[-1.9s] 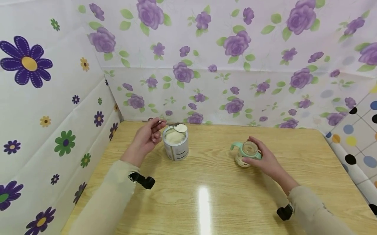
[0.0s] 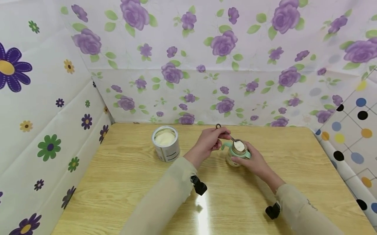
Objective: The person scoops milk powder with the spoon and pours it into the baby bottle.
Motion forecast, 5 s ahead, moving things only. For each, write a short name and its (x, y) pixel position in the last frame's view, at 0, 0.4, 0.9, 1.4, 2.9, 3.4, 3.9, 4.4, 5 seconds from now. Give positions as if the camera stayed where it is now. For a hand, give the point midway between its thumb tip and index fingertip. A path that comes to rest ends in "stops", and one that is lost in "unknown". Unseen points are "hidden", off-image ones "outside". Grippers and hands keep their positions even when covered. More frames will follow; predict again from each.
metal measuring spoon: (233, 140) (236, 143) (236, 143) (235, 142) (234, 143) (236, 142) (236, 141) (234, 133) (203, 119)
left hand: (226, 130) (233, 134) (235, 132) (233, 133) (231, 136) (232, 136) (232, 134) (231, 127) (197, 109)

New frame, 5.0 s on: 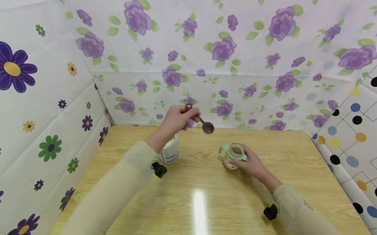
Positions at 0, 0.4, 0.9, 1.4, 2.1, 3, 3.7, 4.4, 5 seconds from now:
metal measuring spoon: (202, 121) (165, 119) (155, 131) (155, 135) (158, 135) (158, 131) (163, 135) (158, 139) (155, 137)
left hand: (197, 111) (159, 111) (149, 124) (150, 129) (154, 127) (154, 124) (160, 129) (154, 131) (150, 130)
right hand: (228, 151) (228, 151) (228, 151) (228, 133) (175, 137) (165, 139) stops

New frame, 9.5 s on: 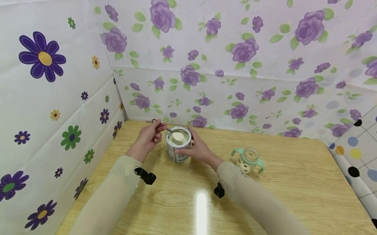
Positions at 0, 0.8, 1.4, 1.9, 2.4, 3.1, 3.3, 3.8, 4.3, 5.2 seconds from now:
metal measuring spoon: (170, 131) (169, 129) (168, 127) (170, 125) (191, 123) (238, 136) (243, 139) (246, 144) (246, 147) (246, 148)
left hand: (162, 122) (161, 120) (158, 117) (161, 115) (181, 113) (228, 124) (234, 127) (239, 132) (243, 136) (243, 139)
right hand: (180, 136) (209, 130) (247, 147) (242, 152) stops

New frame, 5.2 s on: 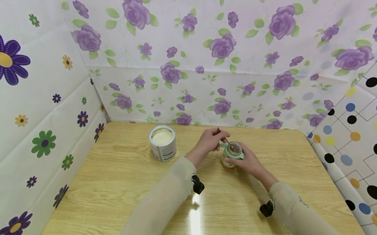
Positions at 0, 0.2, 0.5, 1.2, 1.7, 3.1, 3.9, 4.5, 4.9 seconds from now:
metal measuring spoon: (229, 143) (229, 143) (230, 143) (230, 140) (215, 124) (155, 130) stops
left hand: (225, 134) (225, 135) (226, 134) (226, 131) (208, 114) (152, 123) (151, 123) (154, 123) (152, 125)
right hand: (225, 150) (225, 150) (225, 150) (225, 150) (225, 151) (216, 129) (163, 136) stops

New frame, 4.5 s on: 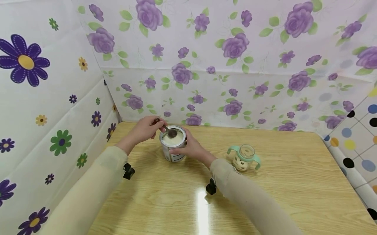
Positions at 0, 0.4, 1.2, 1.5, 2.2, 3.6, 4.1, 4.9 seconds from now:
left hand: (164, 124) (163, 126) (162, 131) (163, 131) (162, 129) (156, 126) stops

